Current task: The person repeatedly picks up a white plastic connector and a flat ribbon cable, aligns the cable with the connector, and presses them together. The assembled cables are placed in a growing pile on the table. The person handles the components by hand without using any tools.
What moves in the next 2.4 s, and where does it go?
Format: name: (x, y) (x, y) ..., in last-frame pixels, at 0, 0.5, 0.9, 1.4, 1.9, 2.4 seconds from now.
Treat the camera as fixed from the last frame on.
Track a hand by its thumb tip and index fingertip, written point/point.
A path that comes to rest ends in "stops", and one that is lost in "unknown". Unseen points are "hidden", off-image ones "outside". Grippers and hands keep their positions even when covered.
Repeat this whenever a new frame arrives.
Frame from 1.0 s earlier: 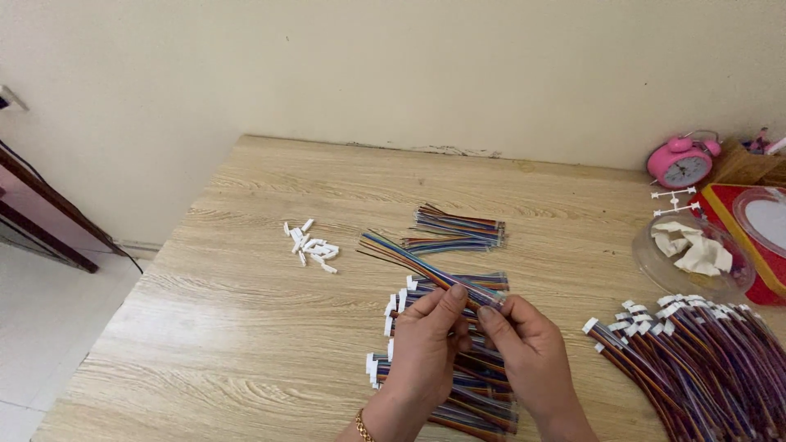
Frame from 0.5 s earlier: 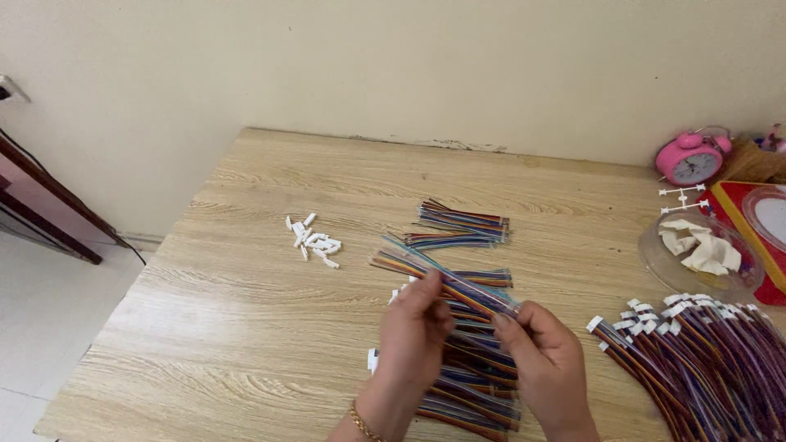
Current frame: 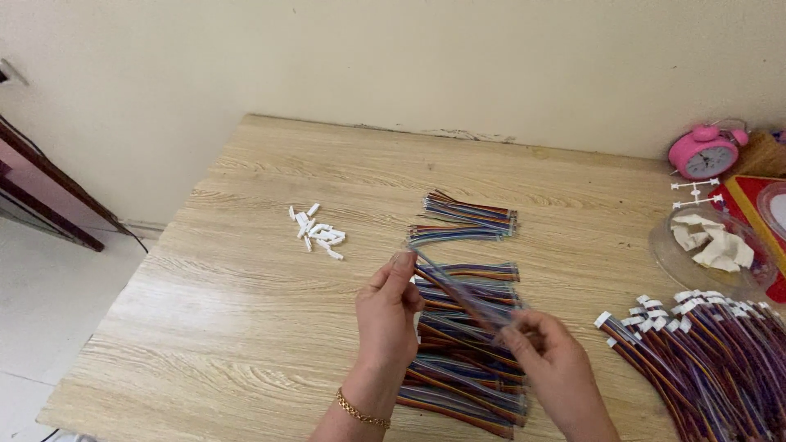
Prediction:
multicolored ribbon cable: (461, 296) (465, 304) (464, 309) (473, 311) (473, 313) (467, 313)
left hand: (405, 258)/(414, 261) (451, 283)/(457, 295) (456, 286)/(464, 294) (469, 291)/(477, 292) (471, 296)/(478, 296) (454, 296)/(464, 303)
right hand: (515, 330)/(514, 327) (473, 305)/(469, 291) (471, 304)/(463, 294) (478, 308)/(468, 303) (478, 312)/(470, 308) (477, 316)/(473, 323)

